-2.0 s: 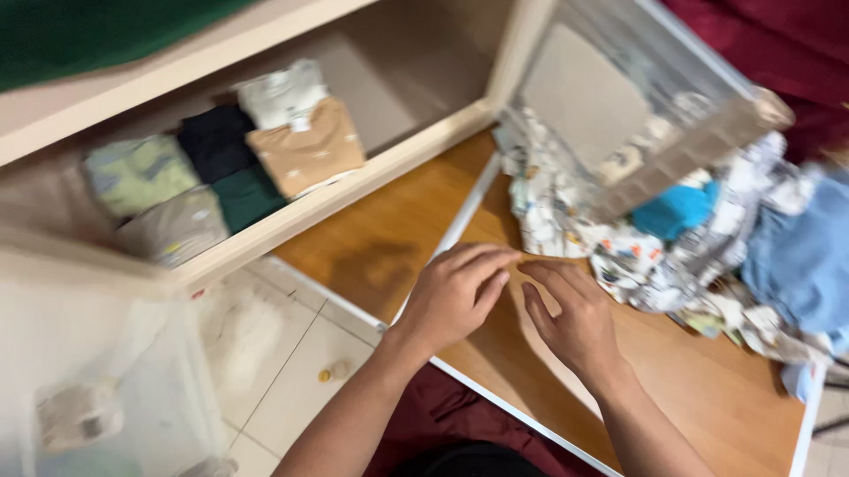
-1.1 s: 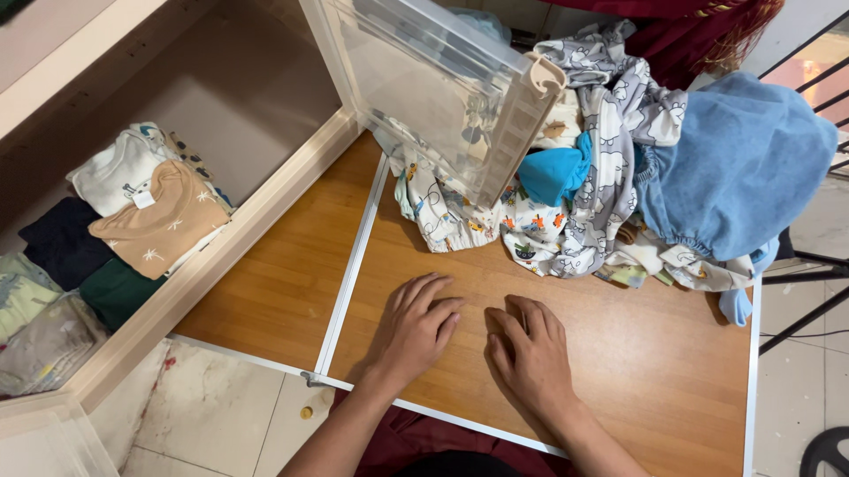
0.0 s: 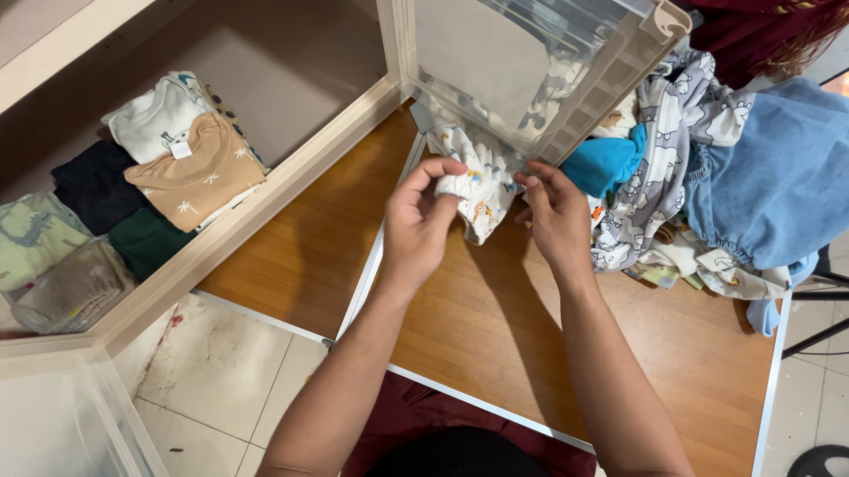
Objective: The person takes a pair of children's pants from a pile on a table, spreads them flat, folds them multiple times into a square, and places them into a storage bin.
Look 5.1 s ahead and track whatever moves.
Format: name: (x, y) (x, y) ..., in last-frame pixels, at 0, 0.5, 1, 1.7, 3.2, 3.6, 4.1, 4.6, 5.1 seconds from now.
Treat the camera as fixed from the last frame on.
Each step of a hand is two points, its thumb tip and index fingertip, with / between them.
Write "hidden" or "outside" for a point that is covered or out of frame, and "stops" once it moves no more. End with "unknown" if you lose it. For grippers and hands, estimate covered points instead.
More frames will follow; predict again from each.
white children's pants with vehicle print: (475, 183) (444, 178) (337, 251) (463, 231) (512, 263) (402, 282) (431, 266) (433, 264) (441, 272)
left hand: (456, 195)/(465, 171) (394, 197)/(394, 172) (269, 264)/(221, 223) (385, 209)/(350, 197) (330, 336)/(372, 271) (329, 285)/(314, 272) (396, 265)/(393, 236) stops
right hand: (533, 180)/(528, 166) (532, 178)/(532, 161) (531, 185)/(531, 167) (577, 206)/(561, 195) (637, 110)/(615, 120) (419, 179)/(413, 157) (486, 335)/(487, 309) (500, 361)/(520, 361) (557, 298)/(579, 277)

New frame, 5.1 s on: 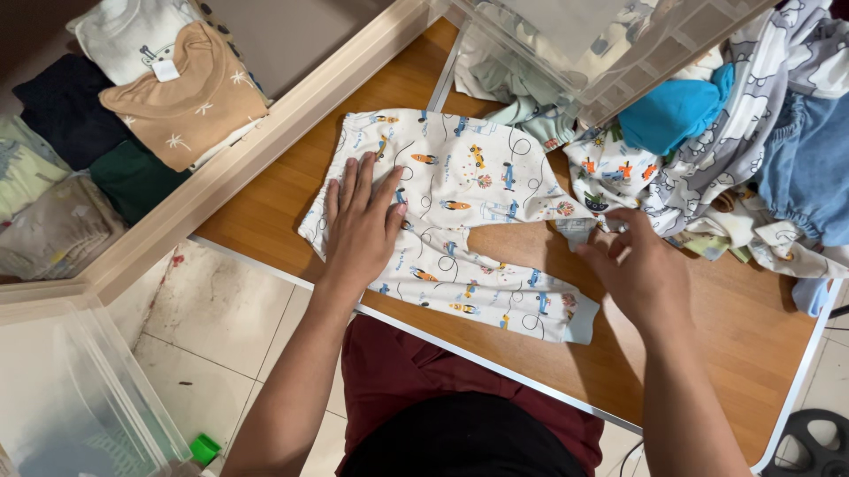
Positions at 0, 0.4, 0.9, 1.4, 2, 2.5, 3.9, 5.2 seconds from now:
white children's pants with vehicle print: (451, 216) (466, 224) (473, 238) (479, 268) (471, 263) (477, 262) (475, 241) (456, 241)
mint green printed garment: (533, 117) (533, 117) (533, 117) (533, 117) (500, 83) (493, 107) stops
left hand: (404, 207)/(400, 168) (403, 211)/(399, 174) (367, 245)/(383, 225) (337, 256)/(354, 239) (465, 105)/(477, 85) (388, 252)/(396, 241) (375, 188)/(375, 173) (424, 237)/(424, 194)
right hand: (578, 250)/(604, 228) (640, 255)/(637, 249) (565, 311)/(580, 269) (559, 375)/(553, 318) (502, 136)/(493, 107) (532, 338)/(523, 304) (579, 242)/(591, 203) (565, 194)/(564, 152)

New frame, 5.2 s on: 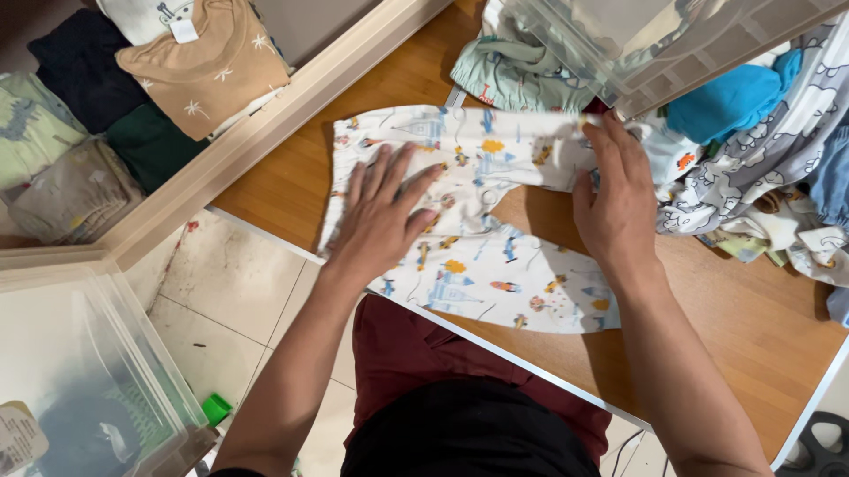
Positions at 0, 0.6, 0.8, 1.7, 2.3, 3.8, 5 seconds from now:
white children's pants with vehicle print: (467, 219) (471, 202) (470, 203) (444, 209) (445, 209) (464, 224) (473, 181)
left hand: (435, 213)/(437, 168) (464, 220)/(470, 209) (464, 216)/(468, 202) (363, 229)/(359, 198) (347, 196)/(350, 193) (415, 223)/(408, 170) (318, 128)/(326, 114)
right hand: (586, 174)/(589, 129) (506, 225)/(505, 211) (475, 237)/(481, 218) (472, 221)/(467, 198) (466, 187)/(478, 168) (557, 227)/(560, 197) (620, 170)/(626, 168)

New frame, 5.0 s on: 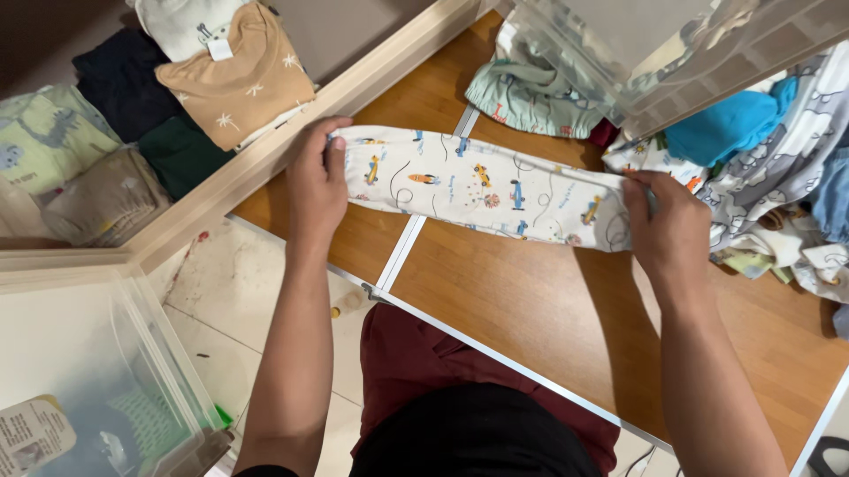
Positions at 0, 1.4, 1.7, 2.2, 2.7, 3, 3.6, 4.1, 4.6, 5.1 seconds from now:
white children's pants with vehicle print: (484, 189) (491, 208) (504, 219) (573, 247) (602, 259) (604, 263) (594, 254) (580, 250) stops
left hand: (338, 136)/(346, 123) (481, 210)/(468, 160) (528, 247)/(524, 196) (604, 289)/(603, 232) (715, 352)/(731, 330) (725, 341)/(736, 309) (732, 306)/(728, 300) (678, 280)/(676, 249) (666, 300)/(683, 267) (638, 320)/(666, 281)
right hand: (628, 181)/(634, 179) (543, 257)/(568, 215) (555, 263)/(577, 220) (628, 302)/(658, 261) (770, 327)/(817, 327) (739, 331)/(780, 338) (713, 328)/(811, 287) (692, 308)/(747, 269) (671, 301)/(691, 262) (703, 310)/(737, 273)

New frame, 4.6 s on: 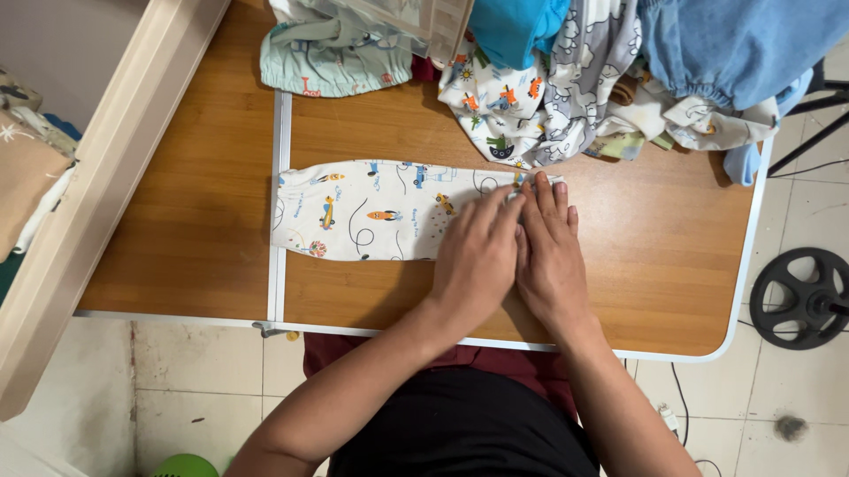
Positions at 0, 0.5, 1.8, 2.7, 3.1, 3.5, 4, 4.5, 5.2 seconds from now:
white children's pants with vehicle print: (418, 212) (420, 212) (363, 217) (366, 216) (374, 214) (359, 217) (339, 224) (346, 215) (363, 221)
left hand: (511, 231)/(514, 194) (497, 258)/(509, 212) (436, 207)/(417, 172) (420, 240)/(424, 199) (417, 245)/(424, 221) (381, 260)/(385, 232) (305, 233)/(275, 206) (366, 261)/(373, 217) (356, 277)/(379, 239)
right hand: (520, 229)/(524, 185) (543, 229)/(559, 183) (442, 243)/(443, 203) (445, 249)/(441, 199) (461, 236)/(496, 190) (408, 234)/(408, 193) (359, 243)/(368, 193) (386, 236)/(381, 185) (406, 268)/(400, 227)

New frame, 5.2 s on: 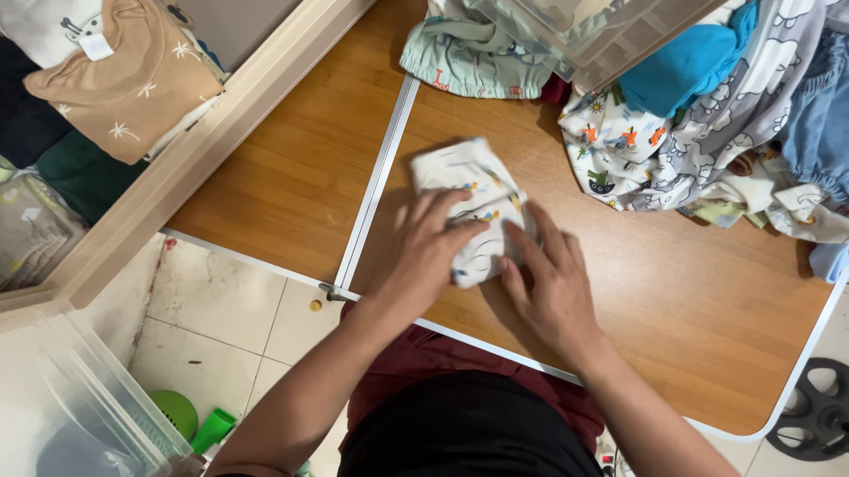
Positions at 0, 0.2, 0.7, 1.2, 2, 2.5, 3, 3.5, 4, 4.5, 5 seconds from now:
white children's pants with vehicle print: (471, 209) (476, 214) (470, 211) (472, 249) (473, 254) (462, 254) (473, 264) (505, 251) (521, 218) (508, 192) (312, 143)
left hand: (448, 260)/(481, 230) (441, 224)/(458, 213) (462, 167)/(449, 148) (434, 251)/(462, 232) (439, 287)/(458, 265) (424, 238)/(459, 244) (456, 229)/(457, 221) (515, 238)/(510, 216) (497, 218)/(487, 183) (479, 189)/(478, 160) (309, 196)/(287, 145)
right hand: (502, 263)/(508, 223) (488, 282)/(491, 251) (501, 178)/(519, 157) (502, 274)/(498, 234) (480, 306)/(486, 275) (486, 265)/(488, 246) (479, 262)/(479, 212) (516, 219)/(512, 216) (566, 214)/(552, 196) (554, 193)/(544, 175) (359, 128)/(356, 114)

